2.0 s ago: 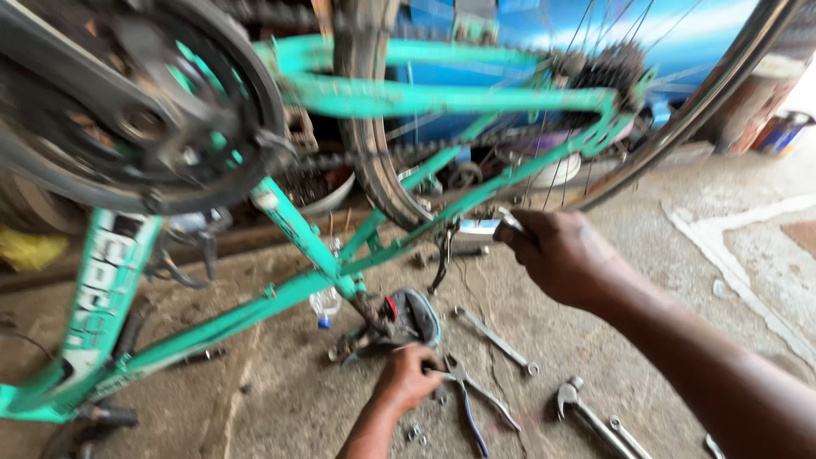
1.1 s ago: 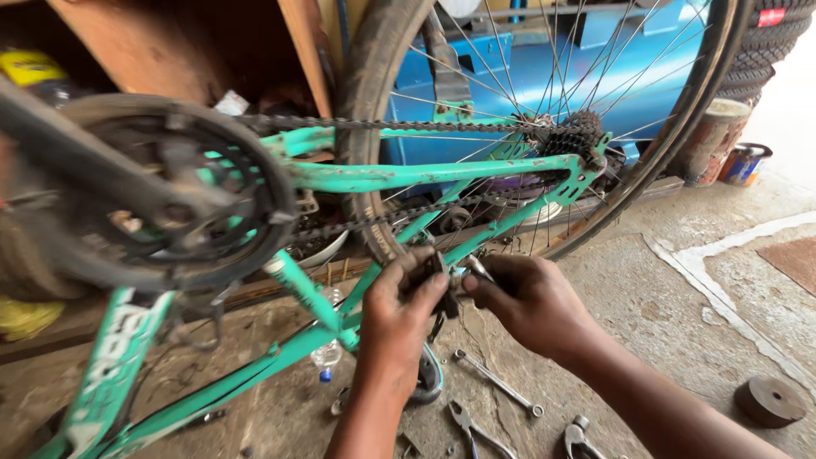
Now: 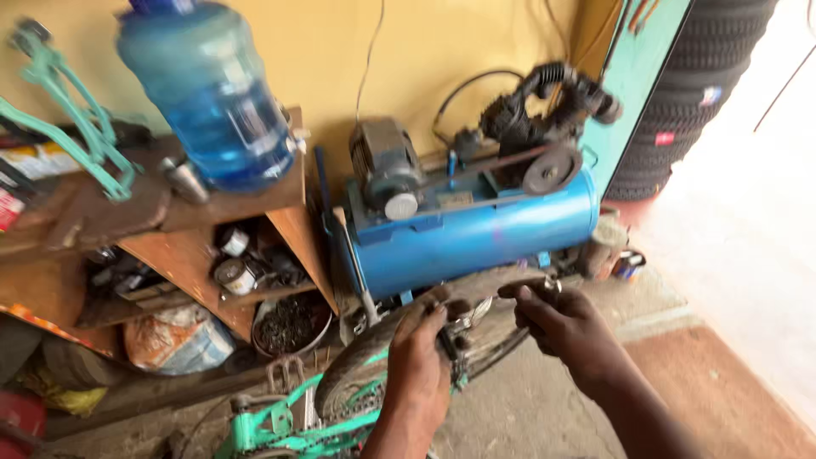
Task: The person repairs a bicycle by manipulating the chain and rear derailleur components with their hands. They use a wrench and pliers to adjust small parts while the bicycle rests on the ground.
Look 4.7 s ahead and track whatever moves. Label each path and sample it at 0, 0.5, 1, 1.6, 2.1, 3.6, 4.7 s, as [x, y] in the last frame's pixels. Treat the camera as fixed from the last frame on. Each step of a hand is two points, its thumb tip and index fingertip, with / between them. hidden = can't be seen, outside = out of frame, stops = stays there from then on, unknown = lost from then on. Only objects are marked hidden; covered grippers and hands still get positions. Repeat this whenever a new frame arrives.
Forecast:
small silver open-end wrench: [551, 286] [527, 213] [444, 175] [348, 368] outside hidden hidden
black brake pad with threaded stud: [449, 347] [479, 238] [414, 223] hidden hidden hidden hidden
left hand: [439, 309]/[449, 298] [461, 207]/[470, 190] [392, 211]/[393, 207] [401, 385]/[369, 444] outside outside outside
right hand: [523, 293]/[502, 298] [501, 234]/[502, 237] [442, 185]/[446, 201] [351, 381]/[354, 392] outside outside outside

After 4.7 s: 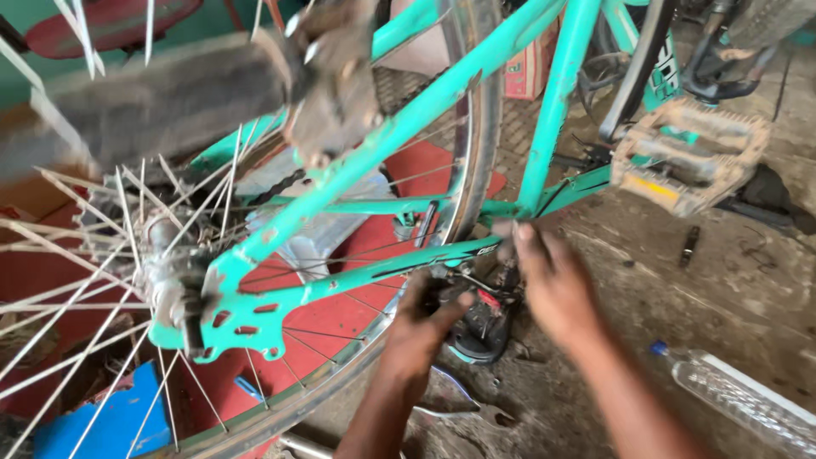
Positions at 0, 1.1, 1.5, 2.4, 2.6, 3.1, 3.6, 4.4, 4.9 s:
small silver open-end wrench: hidden [461, 301] [460, 302] [456, 302] [461, 303] [465, 315] [461, 319] [470, 317] [463, 329]
left hand: [465, 297]/[444, 273] [417, 268]/[443, 281] [430, 264]/[448, 262] [429, 262]/[451, 279] [429, 263]/[453, 279] [431, 263]/[452, 282] [432, 267]/[451, 287] stops
right hand: [519, 232]/[499, 236] [453, 309]/[462, 314] [474, 300]/[467, 285] [466, 297]/[470, 281] [464, 302]/[473, 285] [464, 310]/[476, 294] [469, 316]/[471, 288] [467, 305]/[479, 300] [472, 320]/[471, 299]

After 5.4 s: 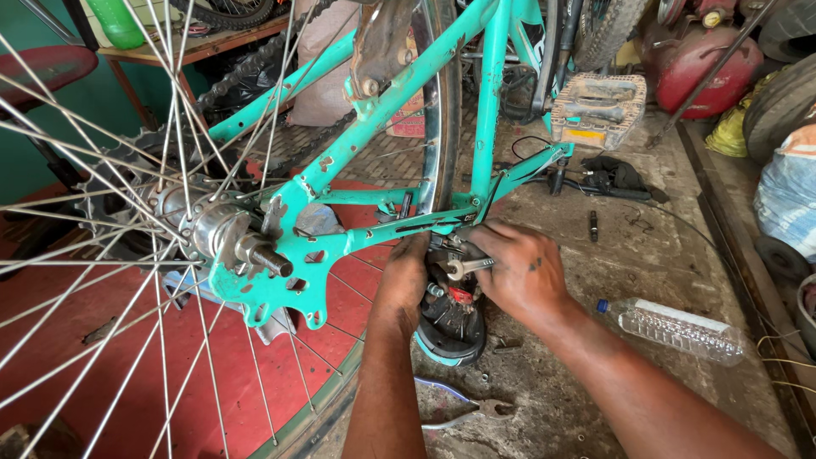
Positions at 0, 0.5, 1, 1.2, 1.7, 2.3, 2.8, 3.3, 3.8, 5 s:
small silver open-end wrench: [471, 265] [475, 267] [477, 261] [468, 256] [548, 250] [477, 246] [464, 259] [468, 242] [454, 259] [499, 300]
left hand: [422, 226]/[441, 232] [427, 228]/[444, 239] [425, 226]/[444, 236] [425, 227]/[443, 239] [424, 227]/[440, 243] [460, 260]/[457, 249] [445, 262]/[443, 247] [449, 260]/[455, 252] [448, 264]/[454, 257] [420, 315]/[418, 318]
right hand: [475, 249]/[469, 240] [471, 250]/[469, 234] [463, 248]/[465, 233] [474, 250]/[475, 234] [529, 253]/[529, 253] [477, 254]/[465, 233] [480, 257]/[455, 236] [464, 253]/[455, 236] [464, 258]/[450, 244] [484, 325]/[478, 314]

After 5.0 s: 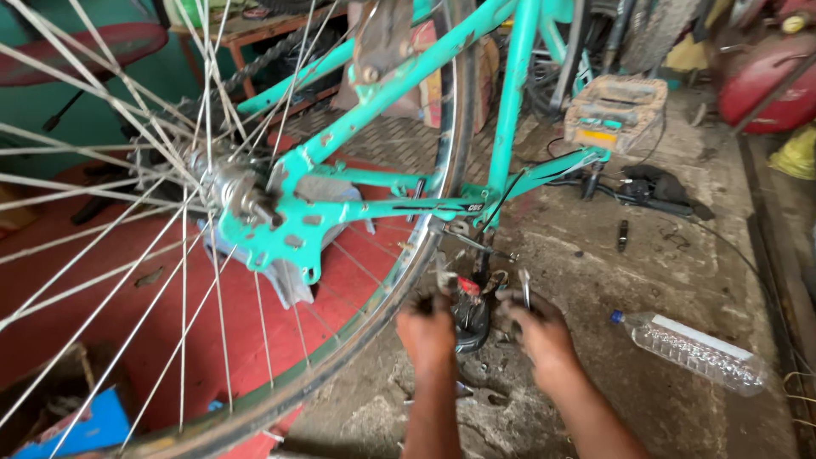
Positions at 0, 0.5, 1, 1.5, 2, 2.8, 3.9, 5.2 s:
small silver open-end wrench: [525, 289] [506, 278] [517, 273] [533, 264] [537, 254] [543, 250] [528, 345] [550, 357]
worn grey brake pad: [442, 275] [480, 273] [492, 268] [504, 263] [511, 252] [510, 249] [497, 298] hidden
left hand: [444, 291]/[442, 294] [475, 293]/[470, 294] [483, 286]/[479, 288] [498, 278]/[494, 284] [504, 268]/[497, 271] [504, 268]/[499, 271] [445, 265]/[446, 259] [467, 256]/[467, 267]
right hand: [506, 311]/[503, 300] [485, 292]/[483, 283] [495, 285]/[498, 280] [508, 277]/[512, 275] [514, 268]/[519, 263] [514, 261]/[516, 261] [525, 352]/[526, 356] [482, 266]/[475, 278]

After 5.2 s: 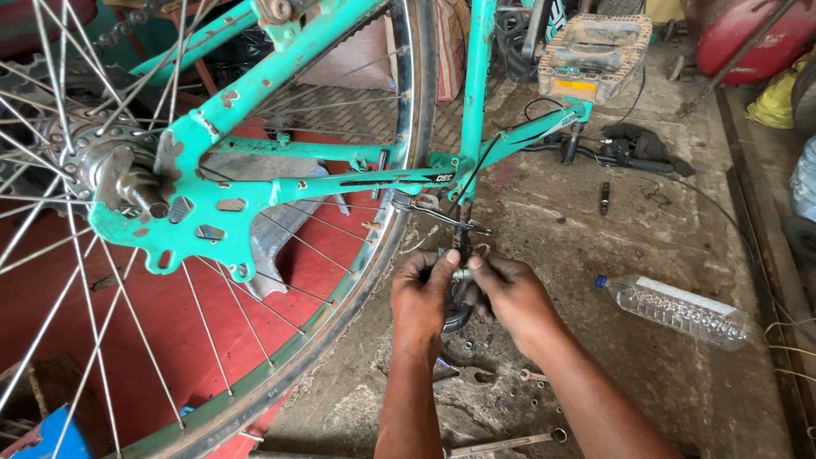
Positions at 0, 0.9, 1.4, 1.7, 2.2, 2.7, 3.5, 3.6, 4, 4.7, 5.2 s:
black brake pad with threaded stud: [454, 278] [443, 278] [478, 241] [475, 247] [476, 250] [480, 263] [459, 274] [469, 272] [507, 264] [462, 255] [470, 270]
left hand: [454, 253]/[454, 265] [439, 252]/[441, 263] [476, 230]/[471, 231] [473, 238]/[468, 234] [477, 241]/[479, 237] [477, 256]/[475, 249] [461, 261]/[458, 254] [468, 262]/[467, 257] [512, 245]/[510, 244] [470, 249]/[467, 247] [471, 258]/[467, 257]
right hand: [472, 263]/[464, 277] [453, 263]/[450, 280] [490, 234]/[483, 246] [485, 244]/[477, 249] [499, 249]/[493, 253] [500, 257]/[495, 272] [477, 283]/[479, 276] [486, 281]/[486, 275] [526, 261]/[522, 257] [534, 286]/[532, 285] [555, 293]/[545, 282]

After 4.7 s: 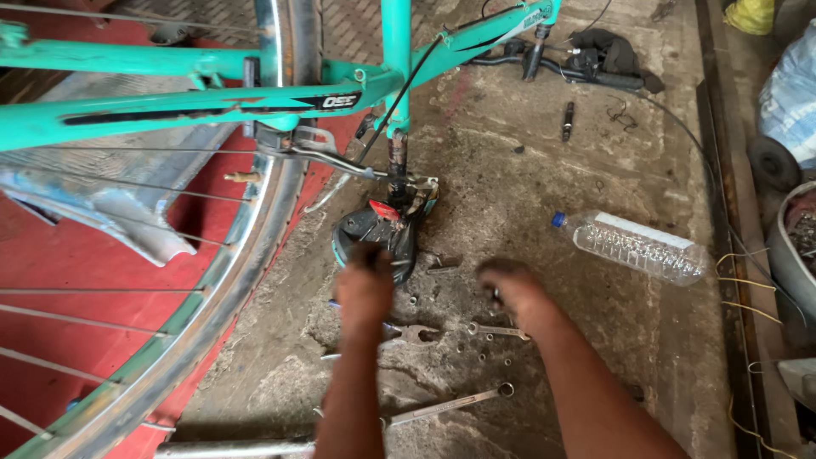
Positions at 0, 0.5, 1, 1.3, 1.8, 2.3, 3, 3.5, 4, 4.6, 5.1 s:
black brake pad with threaded stud: [376, 259] [390, 276] [408, 259] [409, 262] [411, 268] [383, 269] [361, 266] [391, 262] [400, 261] [408, 259] [415, 252]
left hand: [386, 250]/[382, 246] [390, 260]/[387, 256] [407, 247]/[406, 248] [410, 247]/[409, 248] [410, 251]/[409, 251] [381, 250]/[384, 248] [347, 253]/[352, 247] [381, 245]/[385, 246] [389, 245]/[391, 245] [399, 240]/[400, 241] [403, 235]/[404, 235]
right hand: [476, 284]/[474, 281] [503, 280]/[492, 267] [496, 339]/[497, 330] [483, 361]/[486, 344] [486, 282]/[478, 280] [494, 286]/[488, 273] [473, 293]/[468, 279] [504, 274]/[500, 268] [499, 280]/[495, 273] [497, 310]/[503, 292] [502, 323]/[502, 315]

